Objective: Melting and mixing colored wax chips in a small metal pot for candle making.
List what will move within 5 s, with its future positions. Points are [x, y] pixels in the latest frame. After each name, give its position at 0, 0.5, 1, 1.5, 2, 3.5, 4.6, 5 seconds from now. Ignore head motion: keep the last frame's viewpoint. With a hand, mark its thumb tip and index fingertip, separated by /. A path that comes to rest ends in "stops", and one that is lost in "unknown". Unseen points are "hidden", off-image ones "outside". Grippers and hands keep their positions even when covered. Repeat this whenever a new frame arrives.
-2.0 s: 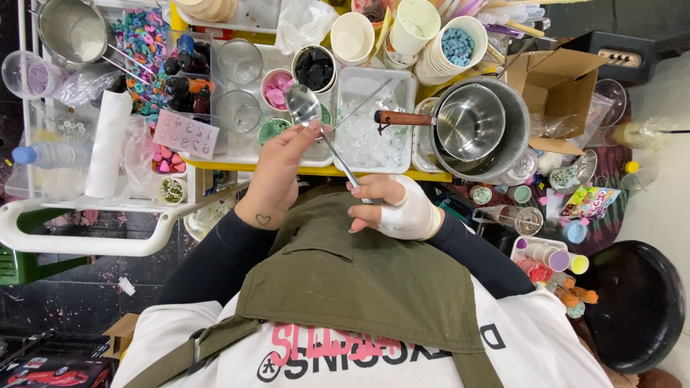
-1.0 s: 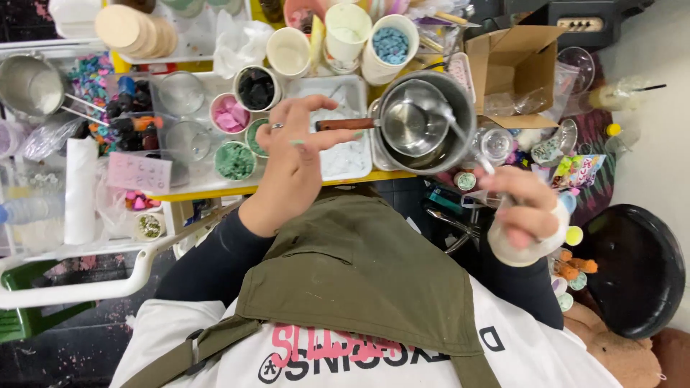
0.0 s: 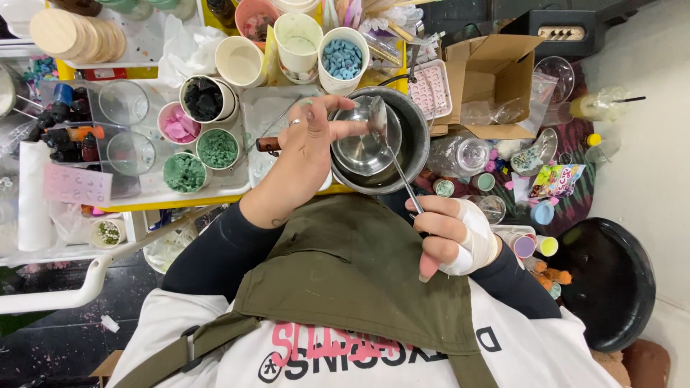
long metal spoon: [396, 162] [424, 160] [398, 166] [417, 161] [402, 169] [419, 146] [426, 152] [425, 153]
left hand: [315, 110]/[367, 132] [313, 111]/[361, 126] [291, 97]/[376, 124] [293, 104]/[374, 118] [295, 108]/[366, 106] [360, 156]/[314, 65] [345, 140]/[334, 97] [348, 119]/[304, 76]
right hand: [413, 275]/[429, 240] [471, 269]/[466, 230] [411, 280]/[430, 247] [474, 280]/[462, 237] [413, 276]/[434, 245] [512, 148]/[482, 155] [534, 168]/[497, 172] [537, 168]/[498, 175]

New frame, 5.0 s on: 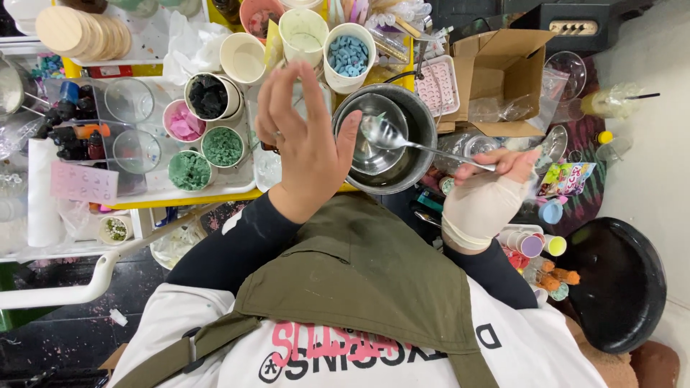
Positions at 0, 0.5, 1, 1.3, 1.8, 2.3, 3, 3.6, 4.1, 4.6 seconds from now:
long metal spoon: [429, 149] [438, 152] [435, 148] [433, 152] [442, 159] [413, 161] [218, 169] [206, 170] [224, 164] [227, 161]
left hand: [352, 113]/[308, 69] [368, 134]/[348, 122] [375, 172]/[312, 37] [369, 172]/[356, 94] [357, 165]/[369, 119] [285, 161]/[242, 106] [179, 153]/[175, 142] [197, 165]/[185, 146] [209, 149]/[207, 149] [220, 149]/[215, 144]
right hand: [543, 163]/[503, 170] [552, 160]/[516, 172] [557, 150]/[512, 156] [556, 149]/[512, 158] [557, 156]/[513, 165] [519, 161]/[481, 168] [269, 188]/[273, 190] [224, 214]/[230, 204] [250, 200]/[247, 197] [253, 208]/[269, 194]

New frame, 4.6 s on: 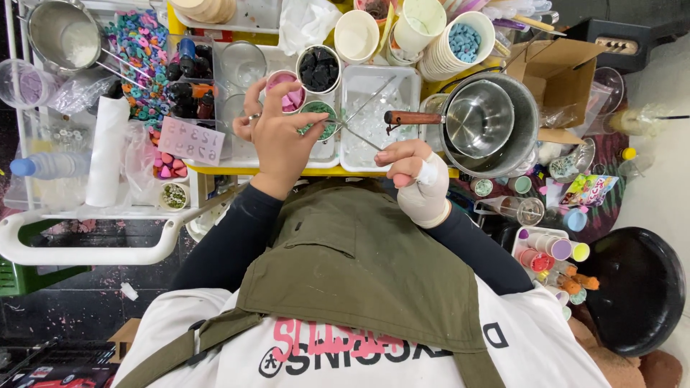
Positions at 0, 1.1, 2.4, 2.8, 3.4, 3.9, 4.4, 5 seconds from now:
long metal spoon: [361, 137] [351, 125] [360, 133] [365, 135] [371, 136] [389, 130] stops
left hand: [325, 126]/[324, 121] [317, 142]/[311, 122] [333, 147]/[329, 145] [333, 147]/[326, 146] [324, 140]/[319, 139] [321, 137]/[314, 118] [297, 136]/[341, 113] [289, 140]/[310, 109]
right hand: [388, 183]/[391, 173] [379, 103]/[377, 123] [386, 99]/[386, 131] [390, 100]/[395, 134] [405, 105]/[404, 139] [475, 103]/[441, 120] [481, 108]/[447, 119] [478, 115]/[444, 125]

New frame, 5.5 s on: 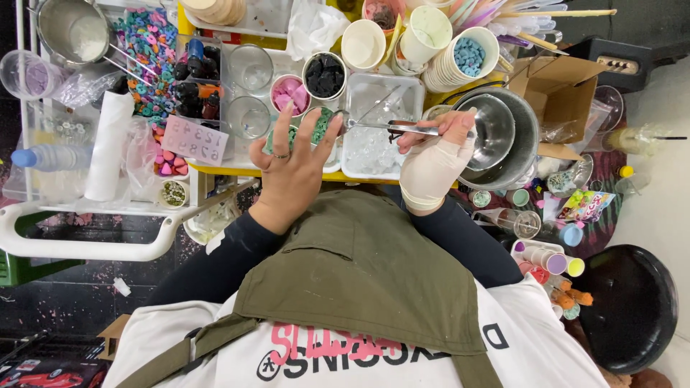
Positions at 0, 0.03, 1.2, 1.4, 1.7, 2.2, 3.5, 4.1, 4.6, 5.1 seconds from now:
long metal spoon: [397, 127] [396, 128] [398, 149] [384, 179] [351, 176] [354, 141] [347, 128] stops
paper cup of green wax chips: [320, 126] [320, 126] [320, 126] [320, 126] [320, 126] [320, 126] [283, 128] [287, 126] [268, 151] [275, 176]
left hand: [308, 148]/[336, 118] [308, 148]/[334, 118] [297, 167]/[303, 133] [289, 164]/[295, 132] [280, 156]/[284, 121] [277, 150]/[276, 124] [251, 142]/[265, 123] [249, 142]/[262, 123] [226, 145]/[278, 125] [241, 196]/[295, 154]
right hand: [475, 123]/[444, 130] [475, 122]/[444, 130] [501, 144]/[466, 148] [484, 174]/[465, 183] [365, 230]/[375, 222] [358, 170]/[358, 168] [295, 151]/[313, 105] [296, 146]/[314, 110] [289, 170]/[306, 125] [302, 203]/[335, 142]

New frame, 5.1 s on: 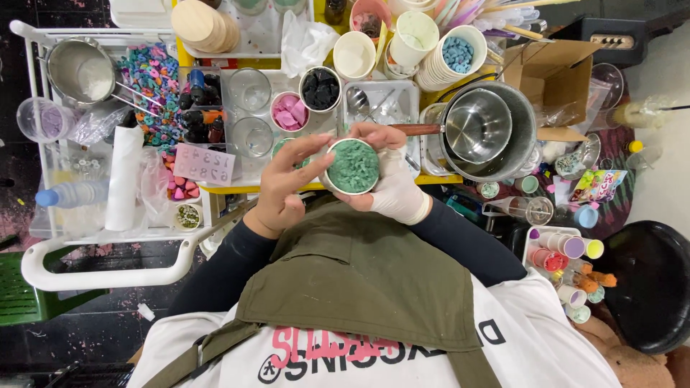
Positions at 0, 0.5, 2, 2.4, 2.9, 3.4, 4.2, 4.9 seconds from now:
paper cup of green wax chips: [353, 167] [427, 172] [446, 197] [427, 205] [422, 208] [412, 197] [409, 189] [403, 201]
left hand: [293, 200]/[333, 156] [341, 201]/[359, 140] [338, 162]/[352, 104] [360, 196]/[371, 122] [358, 200]/[362, 126] [355, 179]/[333, 110] [346, 164]/[296, 131] [343, 181]/[365, 129]
right hand: [342, 203]/[370, 141] [380, 203]/[433, 144] [388, 226]/[426, 168] [382, 239]/[406, 180] [384, 242]/[406, 182] [368, 222]/[408, 173] [370, 217]/[407, 164] [370, 231]/[398, 176]

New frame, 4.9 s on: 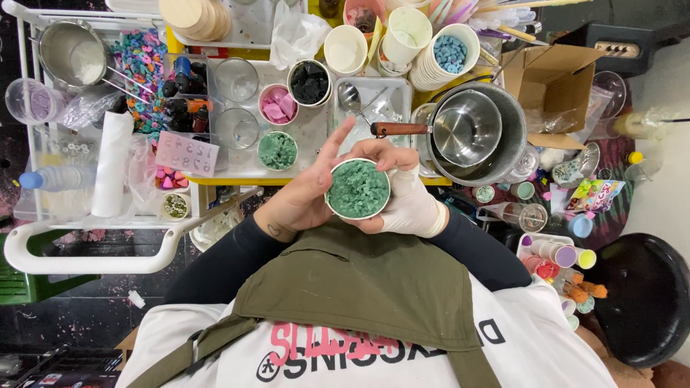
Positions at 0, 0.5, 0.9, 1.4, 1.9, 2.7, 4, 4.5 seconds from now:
paper cup of green wax chips: [359, 190] [358, 188] [339, 191] [326, 128] [336, 126] [338, 144] [331, 157] [325, 161]
left hand: [322, 171]/[353, 119] [290, 171]/[341, 128] [194, 156]/[232, 137] [266, 171]/[256, 162] [259, 175]/[254, 162] [285, 145]/[321, 150] [285, 190]/[307, 144] [264, 174]/[308, 132]
right hand: [350, 224]/[379, 168] [354, 229]/[380, 165] [335, 222]/[346, 178] [314, 145]/[334, 112] [325, 145]/[343, 110] [329, 166]/[348, 125] [322, 185]/[345, 138] [319, 191]/[336, 140]

